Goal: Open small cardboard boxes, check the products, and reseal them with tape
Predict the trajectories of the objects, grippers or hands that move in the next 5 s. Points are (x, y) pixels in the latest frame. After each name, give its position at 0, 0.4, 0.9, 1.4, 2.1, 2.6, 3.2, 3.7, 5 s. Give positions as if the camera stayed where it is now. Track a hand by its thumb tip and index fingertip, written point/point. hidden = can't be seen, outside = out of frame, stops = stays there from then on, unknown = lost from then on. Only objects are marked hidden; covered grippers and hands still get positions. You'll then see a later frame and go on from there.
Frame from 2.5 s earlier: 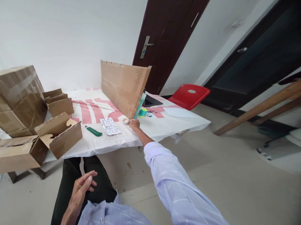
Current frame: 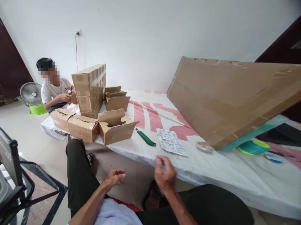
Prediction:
small open cardboard box: (117, 128) (117, 128) (117, 128) (117, 128) (116, 128) (121, 132) (118, 134) (120, 132) (119, 127)
red snack packet: hidden hidden hidden hidden hidden (121, 135) (118, 138) (119, 133) (130, 108)
left hand: (127, 176)/(125, 173) (118, 174)/(116, 165) (117, 176)/(116, 167) (116, 171)/(114, 163) (108, 135)/(107, 125) (110, 141)/(113, 141) (107, 145)/(112, 144) (106, 145)/(110, 138) (110, 131)/(101, 117)
right hand: (158, 160)/(155, 158) (118, 168)/(116, 167) (116, 173)/(113, 171) (117, 173)/(115, 173) (116, 171)/(115, 173) (127, 162)/(124, 159) (124, 136)/(123, 135) (121, 132)/(127, 134) (139, 112)/(139, 114)

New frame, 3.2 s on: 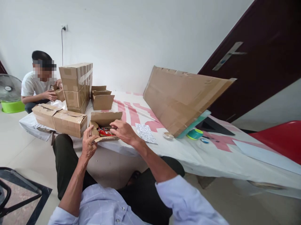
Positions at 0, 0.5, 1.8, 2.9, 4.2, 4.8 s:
small open cardboard box: (105, 128) (107, 126) (105, 122) (108, 121) (108, 121) (109, 125)
red snack packet: (105, 132) (105, 128) (116, 103) (103, 144) (113, 147) (149, 122)
left hand: (95, 139)/(100, 137) (94, 139)/(98, 132) (98, 126)/(89, 113) (92, 141)/(92, 148) (98, 137)/(99, 142) (98, 128)/(98, 129)
right hand: (111, 129)/(110, 128) (108, 126)/(113, 128) (124, 104)/(124, 108) (114, 141)/(111, 145) (123, 151)/(121, 149) (151, 128)/(152, 133)

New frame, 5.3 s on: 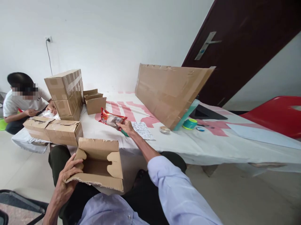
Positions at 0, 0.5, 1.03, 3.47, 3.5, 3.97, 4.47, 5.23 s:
small open cardboard box: (98, 164) (99, 156) (98, 127) (97, 109) stops
red snack packet: (112, 119) (95, 115) hidden hidden hidden hidden hidden hidden
small closed cardboard box: (64, 133) (64, 133) (64, 133) (64, 133) (64, 133) (64, 133) (71, 133) (103, 136)
left hand: (77, 174)/(83, 175) (80, 167)/(85, 168) (89, 129)/(90, 128) (106, 121)/(104, 117) (107, 122)/(104, 118) (68, 135)/(65, 130) (62, 143)/(60, 137) (92, 148)/(86, 142)
right hand: (114, 122)/(117, 124) (115, 114)/(116, 114) (121, 139)/(120, 136) (116, 142)/(112, 143) (116, 142)/(112, 143) (103, 144)/(101, 141) (83, 144)/(84, 134) (113, 142)/(114, 141)

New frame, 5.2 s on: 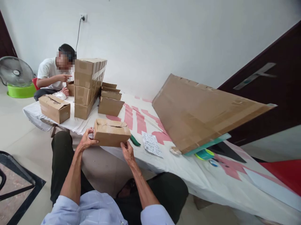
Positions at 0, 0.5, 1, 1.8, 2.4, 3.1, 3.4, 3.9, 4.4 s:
small white label sticker: hidden (104, 133) (104, 133) hidden hidden hidden hidden hidden (119, 126)
left hand: (99, 141)/(94, 133) (104, 148)/(99, 130) (107, 146)/(102, 127) (112, 147)/(106, 126) (113, 147)/(108, 126) (113, 147)/(108, 126) (113, 148)/(109, 126) (113, 147)/(109, 126) (110, 145)/(106, 125)

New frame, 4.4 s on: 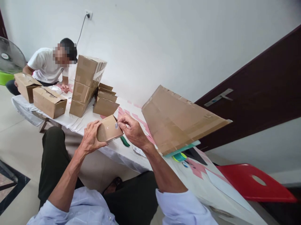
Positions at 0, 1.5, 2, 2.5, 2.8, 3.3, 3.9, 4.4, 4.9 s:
small closed cardboard box: (109, 129) (103, 125) (112, 134) (112, 134) (111, 134) (111, 135) (111, 135) (113, 130) (113, 128)
small white label sticker: (117, 126) (139, 134) (137, 136) hidden hidden hidden (145, 134) (148, 133) (151, 135)
left hand: (105, 143)/(103, 123) (94, 135)/(90, 119) (100, 141)/(97, 123) (100, 141)/(97, 123) (99, 142)/(96, 123) (98, 141)/(96, 123) (99, 141)/(96, 123) (102, 137)/(99, 122) (112, 140)/(107, 144)
right hand: (119, 123)/(119, 125) (138, 132)/(138, 134) (136, 136)/(135, 138) (134, 135)/(134, 136) (136, 138)/(135, 136) (132, 134)/(135, 133) (146, 130)/(145, 130) (156, 130)/(151, 133) (160, 132)/(155, 136)

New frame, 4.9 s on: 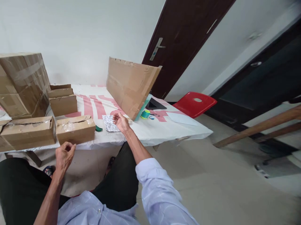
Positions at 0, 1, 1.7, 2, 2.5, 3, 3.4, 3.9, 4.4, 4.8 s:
small white label sticker: (112, 116) (103, 142) (103, 143) (103, 143) (104, 140) (107, 136) hidden hidden hidden hidden
left hand: (75, 144)/(73, 150) (104, 143)/(103, 145) (103, 144)/(102, 147) (100, 144)/(102, 146) (100, 142)/(102, 144) (105, 140)/(106, 143) (109, 138)/(110, 141) stops
right hand: (117, 110)/(115, 115) (112, 126)/(107, 131) (105, 139)/(105, 144) (105, 140)/(106, 144) (105, 139)/(107, 142) (106, 132)/(108, 135) (115, 116)/(116, 118) (113, 119)/(112, 121) stops

